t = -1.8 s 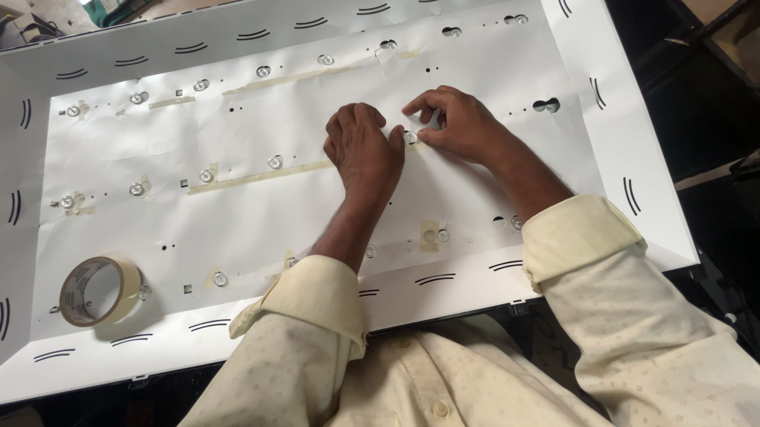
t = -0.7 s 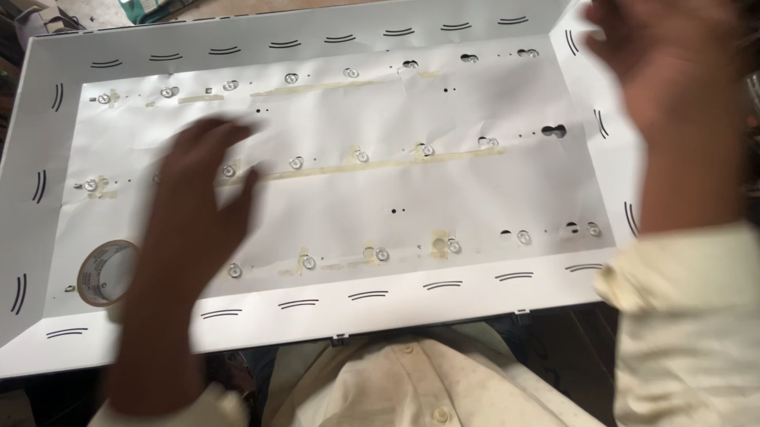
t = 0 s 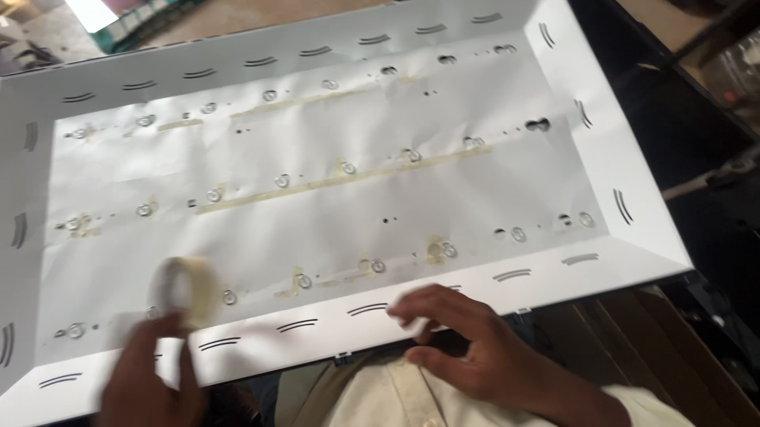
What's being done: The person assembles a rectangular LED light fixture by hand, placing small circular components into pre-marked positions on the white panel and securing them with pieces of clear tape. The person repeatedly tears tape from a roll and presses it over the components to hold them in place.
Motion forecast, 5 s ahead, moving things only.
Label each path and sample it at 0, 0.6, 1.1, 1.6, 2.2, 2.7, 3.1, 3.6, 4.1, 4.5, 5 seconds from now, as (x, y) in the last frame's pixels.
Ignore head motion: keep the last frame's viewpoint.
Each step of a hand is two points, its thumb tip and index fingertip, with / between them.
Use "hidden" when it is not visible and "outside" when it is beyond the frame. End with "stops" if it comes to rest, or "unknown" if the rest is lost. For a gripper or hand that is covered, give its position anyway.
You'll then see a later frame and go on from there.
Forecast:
roll of clear tape: (186, 293) (380, 305) (355, 326) (283, 317) (209, 307) stops
small piece of clear tape: hidden hidden hidden hidden (442, 298) (405, 333) (420, 355) (405, 338) (367, 295) (320, 196) (280, 112)
small piece of clear tape: hidden hidden hidden hidden hidden hidden hidden hidden hidden (380, 323) (298, 181)
left hand: (188, 337)/(180, 320) (400, 348)/(391, 314) (396, 345)/(389, 324) (416, 357)/(420, 342) (247, 320)/(239, 286) (393, 343)/(386, 336) (407, 374)/(407, 361) (392, 329)/(392, 330) (363, 378)/(369, 333) (357, 346)/(370, 325) (329, 350)/(329, 320)
right hand: (406, 357)/(392, 310) (419, 342)/(416, 313) (416, 336)/(427, 297) (439, 354)/(443, 342) (531, 285)/(451, 290) (479, 334)/(416, 312) (426, 378)/(428, 358) (454, 371)/(453, 347) (391, 335)/(369, 295) (394, 325)/(378, 293) (292, 169)/(288, 104)

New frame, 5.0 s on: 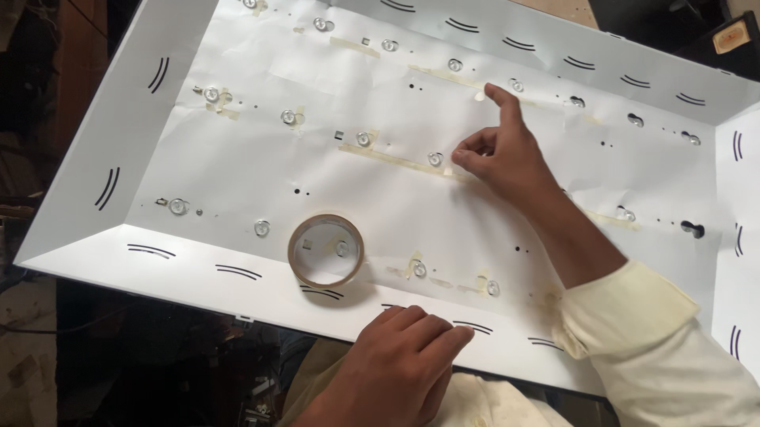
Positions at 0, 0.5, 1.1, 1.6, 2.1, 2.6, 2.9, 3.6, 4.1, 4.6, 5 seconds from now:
small piece of clear tape: (480, 95) (479, 87) (461, 93) (484, 85) (492, 89) (598, 287) (548, 376) (630, 312) (632, 224) (638, 225) (642, 227)
left hand: (445, 363)/(462, 335) (430, 350)/(446, 315) (431, 344)/(444, 314) (433, 349)/(446, 317) (434, 341)/(448, 313) (492, 357)/(505, 330) (546, 384)/(539, 353) (629, 317)/(641, 310) (631, 215)/(624, 212) (636, 217)/(627, 217) (640, 220)/(629, 217)
right hand: (456, 155)/(489, 90) (455, 146)/(490, 84) (446, 155)/(469, 89) (448, 150)/(493, 83) (457, 169)/(502, 91) (621, 282)/(610, 281) (567, 378)/(545, 370) (666, 285)/(664, 248) (676, 283)/(646, 238) (692, 284)/(696, 238) (704, 296)/(700, 261)

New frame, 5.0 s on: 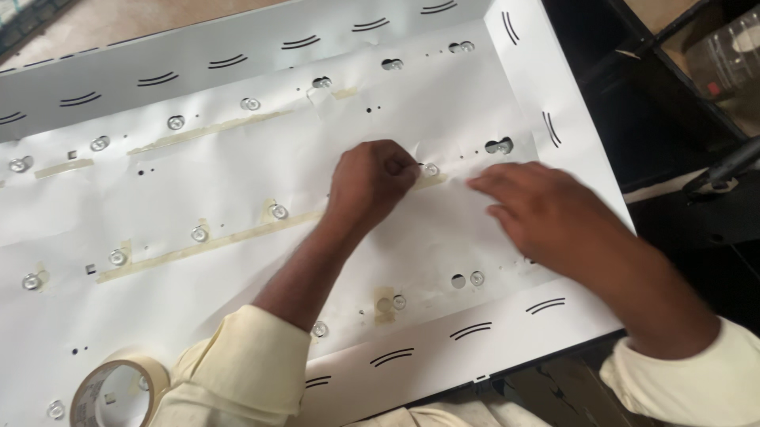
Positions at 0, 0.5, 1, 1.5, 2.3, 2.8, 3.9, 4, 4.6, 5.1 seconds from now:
small piece of clear tape: (420, 173) (408, 165) (405, 161) (421, 165) (428, 168) (432, 168) hidden hidden hidden (421, 171)
left hand: (413, 170)/(408, 169) (402, 157)/(398, 165) (399, 158)/(396, 163) (413, 165)/(410, 163) (418, 164)/(413, 167) (424, 166)/(419, 167) (419, 171)/(382, 132) (417, 167)/(382, 132) (422, 183)/(399, 146) (182, 343)/(155, 307)
right hand: (488, 213)/(469, 182) (471, 205)/(430, 177) (467, 208)/(430, 167) (479, 183)/(438, 146) (686, 239)/(707, 206) (643, 253)/(661, 216) (633, 250)/(666, 219) (632, 248)/(665, 217) (626, 252)/(656, 220) (637, 267)/(665, 236)

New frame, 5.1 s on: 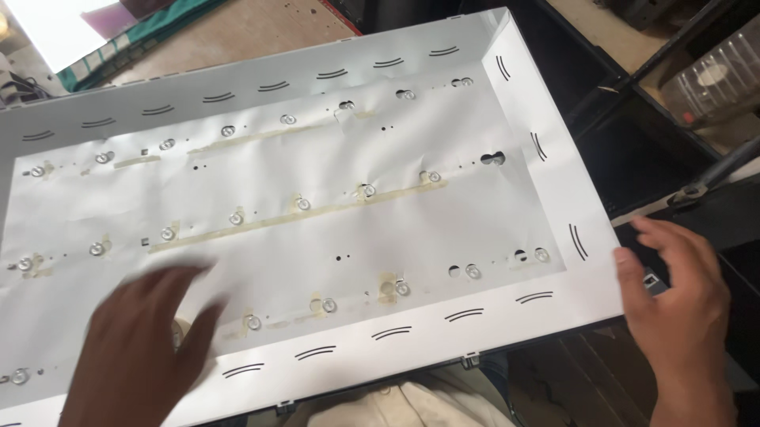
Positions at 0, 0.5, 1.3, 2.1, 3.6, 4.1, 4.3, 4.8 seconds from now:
roll of clear tape: (176, 336) (213, 343) (294, 364) (298, 326) (244, 295) stops
small piece of clear tape: hidden hidden (362, 377) hidden (585, 45) (572, 57) (574, 62) (576, 73)
small piece of clear tape: hidden hidden hidden hidden hidden (528, 109) (516, 143) (502, 155)
left hand: (214, 313)/(194, 281) (238, 352)/(221, 334) (345, 384)/(335, 350) (336, 353)/(331, 314) (489, 224)/(490, 162) (495, 217)/(503, 160) (497, 209)/(505, 161) (498, 208)/(500, 156)
right hand: (619, 253)/(641, 224) (364, 384)/(353, 315) (384, 380)/(389, 369) (441, 341)/(448, 323) (511, 134)/(593, 40) (536, 98)/(545, 85) (533, 131)/(539, 125) (508, 153)/(581, 59)

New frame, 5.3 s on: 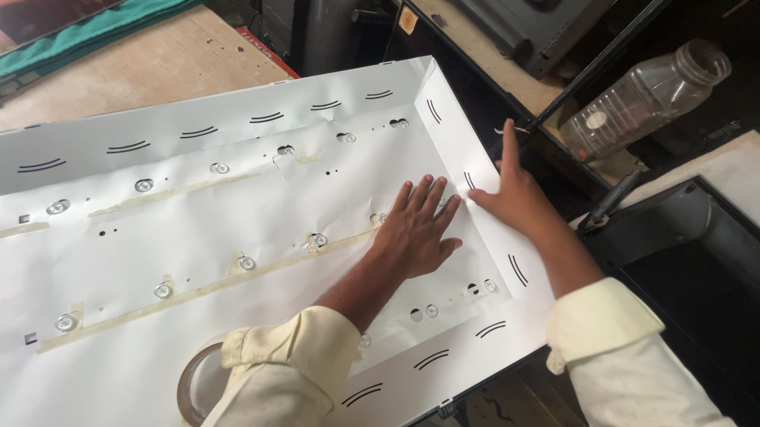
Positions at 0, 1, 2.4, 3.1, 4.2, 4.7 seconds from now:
small piece of clear tape: (511, 130) (594, 201) (439, 206) (445, 195) stops
left hand: (460, 242)/(456, 195) (451, 208)/(459, 201) (418, 200)/(416, 196) (417, 194)/(418, 190) (419, 190)/(412, 191) (420, 184)/(410, 186)
right hand: (471, 195)/(513, 119) (583, 193)/(588, 182) (426, 262)/(433, 208) (428, 266)/(427, 211) stops

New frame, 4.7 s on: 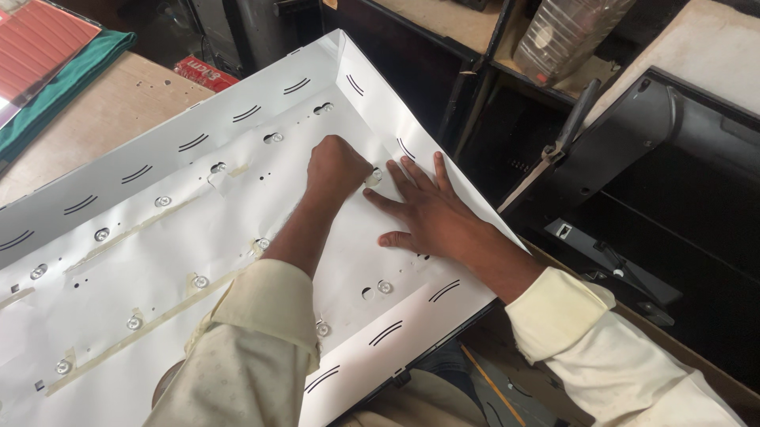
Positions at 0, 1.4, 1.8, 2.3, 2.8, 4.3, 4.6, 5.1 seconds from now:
left hand: (363, 165)/(354, 170) (372, 180)/(312, 141) (367, 168)/(313, 141) (349, 184)/(343, 154) (270, 341)/(247, 262) (229, 406)/(217, 384) (235, 408)/(229, 386) (239, 413)/(224, 389)
right hand: (380, 245)/(368, 191) (427, 180)/(455, 128) (424, 193)/(455, 134) (386, 178)/(430, 112) (396, 168)/(432, 115) (400, 188)/(383, 138) (421, 163)/(385, 135) (428, 174)/(383, 162)

